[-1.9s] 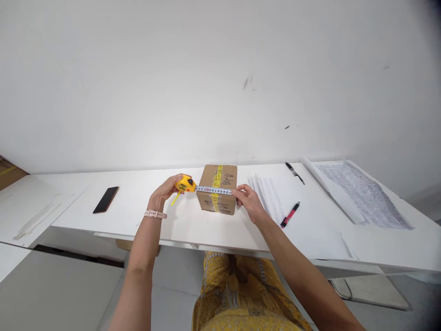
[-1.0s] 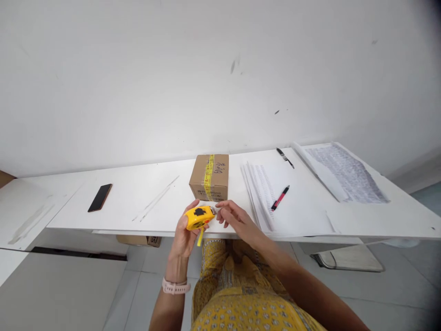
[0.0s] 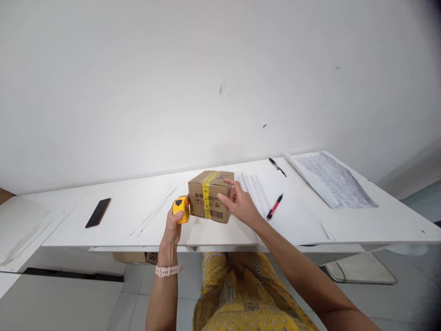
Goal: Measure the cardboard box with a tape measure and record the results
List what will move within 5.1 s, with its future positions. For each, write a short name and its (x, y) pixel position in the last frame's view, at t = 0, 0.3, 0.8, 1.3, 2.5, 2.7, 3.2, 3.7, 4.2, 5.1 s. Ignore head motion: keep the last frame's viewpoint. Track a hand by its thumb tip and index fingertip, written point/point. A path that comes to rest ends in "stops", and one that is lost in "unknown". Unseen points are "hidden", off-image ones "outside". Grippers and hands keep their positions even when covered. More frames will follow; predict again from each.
cardboard box with yellow tape: (211, 195) (214, 192) (216, 190) (215, 191) (214, 180) (215, 181) (215, 181) (212, 194) (206, 193) (206, 193)
yellow tape measure: (181, 209) (187, 206) (212, 192) (210, 187) (205, 224) (205, 225) (205, 225) (190, 245) (207, 269) (272, 182)
left hand: (184, 211)/(188, 198) (191, 215)/(194, 194) (220, 201)/(216, 176) (212, 184)/(217, 183) (202, 221)/(209, 211) (203, 223)/(209, 212) (203, 223)/(209, 213) (182, 248)/(194, 229) (201, 285)/(212, 249) (272, 188)/(269, 170)
right hand: (220, 195)/(223, 182) (222, 179)/(217, 175) (220, 171)/(215, 179) (211, 169)/(211, 172) (216, 157)/(217, 164) (215, 158)/(216, 164) (215, 159)/(217, 164) (212, 177)/(212, 182) (266, 192)/(245, 187) (275, 195)/(278, 189)

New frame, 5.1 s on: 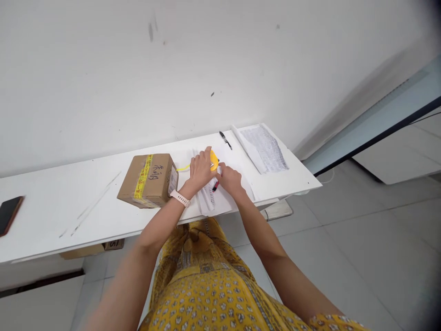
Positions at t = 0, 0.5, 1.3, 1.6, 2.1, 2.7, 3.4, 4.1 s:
yellow tape measure: (213, 161) (203, 170) stops
red and black pen: (216, 185) (230, 177) (233, 184) stops
left hand: (213, 167)/(210, 148) (211, 195)/(213, 177) (223, 215)/(220, 201) (221, 211)/(222, 200) stops
right hand: (217, 172)/(220, 166) (239, 179)/(237, 171) (218, 181)/(220, 184) (220, 185)/(225, 189) stops

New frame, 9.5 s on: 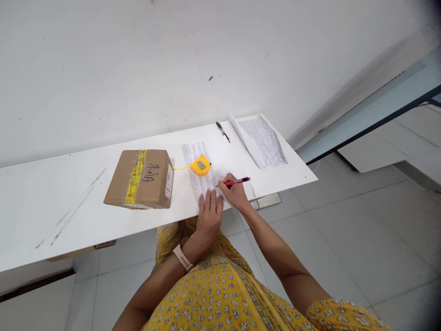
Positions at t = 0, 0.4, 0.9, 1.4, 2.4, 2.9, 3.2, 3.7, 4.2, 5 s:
yellow tape measure: (201, 165) (201, 165) (201, 165) (201, 165) (201, 165) (201, 165) (201, 165) (201, 165) (201, 165) (193, 184)
left hand: (218, 209)/(221, 197) (218, 209)/(220, 196) (218, 210)/(221, 196) (217, 210)/(221, 196) (218, 210)/(221, 197) (217, 209)/(221, 197) (217, 210)/(220, 196) (217, 209)/(221, 196) (216, 211)/(220, 197) (186, 232)/(170, 207)
right hand: (219, 182)/(226, 187) (221, 180)/(228, 186) (219, 182)/(226, 187) (220, 181)/(227, 186) (219, 182)/(226, 187) (219, 182)/(226, 187) (220, 182)/(226, 187) (221, 181)/(227, 186) (225, 177)/(224, 176) (186, 194)/(185, 173)

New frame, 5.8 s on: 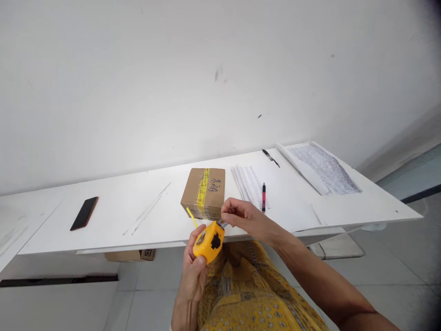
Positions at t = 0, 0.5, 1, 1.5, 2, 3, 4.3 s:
yellow tape measure: (209, 242) (202, 263) (188, 247) (191, 257) (179, 258) (169, 196) (180, 245)
left hand: (202, 255)/(204, 226) (198, 275)/(206, 249) (181, 239)/(198, 221) (181, 246)/(198, 232) (177, 256)/(190, 230) (170, 186)/(181, 186) (177, 251)/(185, 226)
right hand: (220, 216)/(224, 219) (205, 241)/(210, 243) (210, 155)/(214, 160) (204, 169)/(209, 172) (215, 160)/(218, 163) (222, 202)/(221, 205) (207, 190)/(204, 181)

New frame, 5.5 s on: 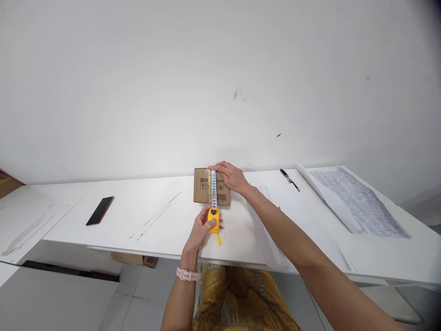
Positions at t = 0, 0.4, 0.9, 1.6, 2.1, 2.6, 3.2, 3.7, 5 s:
yellow tape measure: (214, 220) (212, 223) (198, 272) (256, 237) (259, 194) (254, 193) stops
red and black pen: (280, 219) (280, 219) (280, 219) (280, 219) (297, 221) (318, 221) (337, 235) (318, 221) (315, 226)
left hand: (217, 220)/(215, 206) (216, 222)/(214, 209) (195, 275)/(200, 251) (269, 249)/(258, 207) (264, 204)/(271, 196) (281, 264)/(287, 260) (279, 249)/(283, 250) (296, 261)/(302, 243) (297, 261)/(295, 239)
right hand: (221, 170)/(208, 169) (220, 171)/(209, 171) (221, 210)/(211, 201) (309, 232)/(299, 228) (297, 213)/(285, 209) (309, 216)/(308, 213) (330, 224)/(320, 216) (297, 215)/(295, 220) (291, 221)/(300, 229)

